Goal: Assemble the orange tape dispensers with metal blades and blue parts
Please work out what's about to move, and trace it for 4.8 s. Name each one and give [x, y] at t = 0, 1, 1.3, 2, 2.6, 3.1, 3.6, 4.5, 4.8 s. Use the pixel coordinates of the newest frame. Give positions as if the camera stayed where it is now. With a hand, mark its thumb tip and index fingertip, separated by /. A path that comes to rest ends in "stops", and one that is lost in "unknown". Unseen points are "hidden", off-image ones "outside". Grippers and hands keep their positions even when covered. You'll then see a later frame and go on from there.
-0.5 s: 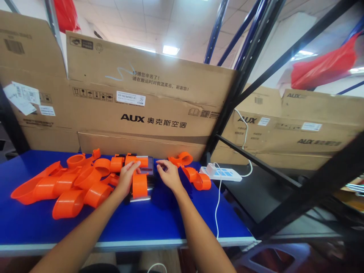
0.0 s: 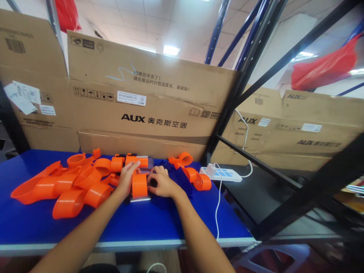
orange tape dispenser body: [140, 182] [145, 189] [145, 187] [140, 183] [140, 184] [141, 184] [141, 183] [140, 189] [138, 190]
black plastic blade clip: [152, 180] [149, 164] [148, 162] [143, 160] [144, 161] [144, 161] [144, 160] [149, 164] [149, 164]
left hand: [139, 162]/[138, 169] [148, 168]/[148, 169] [145, 165]/[145, 169] [140, 161]/[139, 168] [140, 162]/[140, 170] [141, 162]/[140, 169] [140, 162]/[140, 168] [144, 165]/[146, 169] [144, 163]/[146, 171]
right hand: [149, 186]/[150, 181] [153, 168]/[149, 162] [154, 167]/[151, 159] [156, 172]/[156, 173] [155, 174]/[158, 177] [155, 174]/[158, 180] [158, 165]/[154, 167] [156, 166]/[154, 165] [154, 166]/[154, 166]

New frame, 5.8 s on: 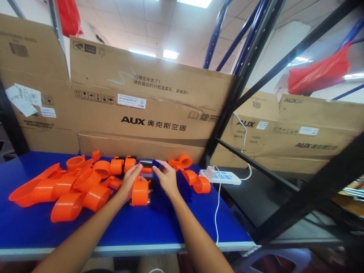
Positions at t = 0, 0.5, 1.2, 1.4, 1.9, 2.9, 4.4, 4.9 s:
small blue plastic cap: [156, 164] [152, 164] [150, 165] [150, 164] [153, 164] [153, 165] [152, 165] [148, 163]
left hand: [142, 165]/[144, 167] [145, 168]/[145, 164] [145, 168]/[141, 158] [146, 166]/[143, 157] [148, 165]/[148, 157] [148, 168]/[146, 158] [153, 169]/[156, 165] [149, 164]/[152, 160]
right hand: [154, 166]/[155, 160] [152, 169]/[149, 160] [151, 172]/[151, 158] [151, 172]/[150, 160] [153, 171]/[153, 160] [152, 173]/[153, 160] [154, 166]/[156, 164] [160, 162]/[155, 162]

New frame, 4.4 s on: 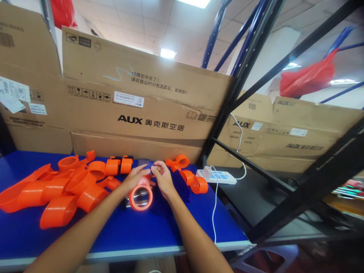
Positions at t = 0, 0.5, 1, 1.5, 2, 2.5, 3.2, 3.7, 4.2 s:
orange tape dispenser body: [141, 194] [141, 190] [139, 184] [139, 185] [139, 186] [141, 192] [144, 195] [143, 192] [142, 189]
small blue plastic cap: [150, 165] [146, 164] [136, 160] [136, 159] [136, 160] [142, 163] hidden hidden hidden
blue plastic side plate: hidden hidden hidden [159, 185] [161, 179] [163, 174] [163, 174] [159, 167] [162, 174]
left hand: [151, 169]/[153, 165] [147, 165]/[149, 160] [139, 158]/[144, 159] [139, 159]/[144, 159] [141, 160]/[145, 160] [146, 164]/[152, 165] [148, 166]/[155, 166] unknown
right hand: [152, 166]/[154, 164] [158, 162]/[153, 163] [162, 179]/[156, 175] [162, 184]/[153, 181] [165, 181]/[159, 178] [175, 166]/[172, 164] [174, 165]/[169, 162] [161, 167]/[161, 155] [161, 167]/[156, 168]

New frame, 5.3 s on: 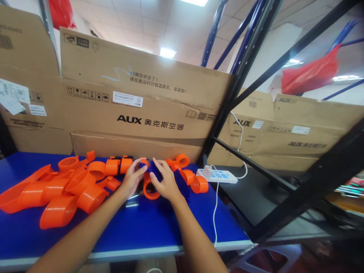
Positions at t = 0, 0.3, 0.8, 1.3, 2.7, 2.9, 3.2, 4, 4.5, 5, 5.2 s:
orange tape dispenser body: [150, 183] [150, 183] [148, 177] [140, 167] [145, 179] [144, 175] [152, 167] [137, 163] [130, 164] [125, 165] [124, 164]
orange tape dispenser body: [97, 170] [97, 170] [97, 170] [97, 170] [97, 170] [97, 170] [97, 170] [98, 162] [100, 152] [102, 151] [103, 150]
black plastic blade clip: hidden hidden hidden hidden [137, 155] [135, 154] [143, 148] hidden hidden hidden hidden
blue plastic side plate: [156, 171] [156, 172] [155, 170] [153, 172] [146, 162] [143, 163] [144, 161] hidden hidden hidden hidden
left hand: [147, 166]/[144, 158] [146, 166]/[144, 159] [145, 167]/[143, 155] [148, 168]/[141, 158] [140, 160]/[141, 160] [138, 158]/[140, 157] [144, 168]/[137, 153] [98, 160]/[105, 155] [101, 149]/[106, 142] stops
right hand: [152, 173]/[153, 157] [152, 173]/[151, 160] [151, 173]/[153, 161] [147, 179]/[152, 160] [152, 168]/[148, 163] [145, 177]/[150, 159] [155, 165]/[155, 158] [141, 153]/[136, 160] [133, 153]/[130, 161] [129, 154]/[124, 162] [129, 153]/[123, 164]

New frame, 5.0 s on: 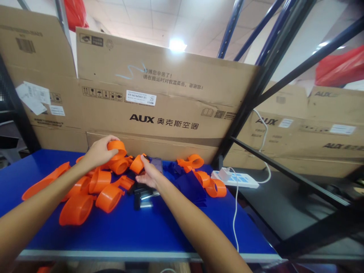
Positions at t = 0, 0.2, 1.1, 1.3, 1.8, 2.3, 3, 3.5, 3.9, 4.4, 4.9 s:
orange tape dispenser body: [116, 151] [118, 151] [120, 144] [127, 145] [143, 153] [159, 150] [173, 159] [159, 170] [155, 172] [154, 179] [155, 182]
left hand: [115, 149]/[119, 141] [116, 149]/[120, 141] [119, 142]/[119, 132] [124, 144]/[125, 133] [129, 166]/[129, 149] [133, 232]/[142, 209] [158, 169]/[156, 166] [154, 168]/[149, 161] [154, 170]/[142, 161] [152, 170]/[148, 167] [142, 169]/[147, 172]
right hand: [142, 154]/[137, 162] [142, 153]/[136, 164] [143, 149]/[141, 152] [132, 155]/[138, 142] [146, 152]/[146, 148] [161, 150]/[160, 146] [177, 161]/[180, 153] [162, 190]/[166, 159] [165, 202]/[161, 188] [167, 190]/[165, 190] [188, 174]/[183, 165]

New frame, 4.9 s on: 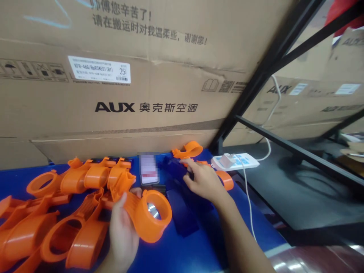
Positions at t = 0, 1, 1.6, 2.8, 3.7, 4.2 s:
orange tape dispenser body: [148, 212] hidden [138, 231] [147, 234] [148, 239] [149, 240]
thin metal blade: hidden [152, 219] [162, 192] [158, 181] [156, 185] [154, 187]
right hand: [189, 175]/[181, 162] [159, 216]/[158, 217] [169, 186]/[166, 182] [165, 182]/[164, 179] [167, 186]/[164, 185] [169, 187]/[163, 185]

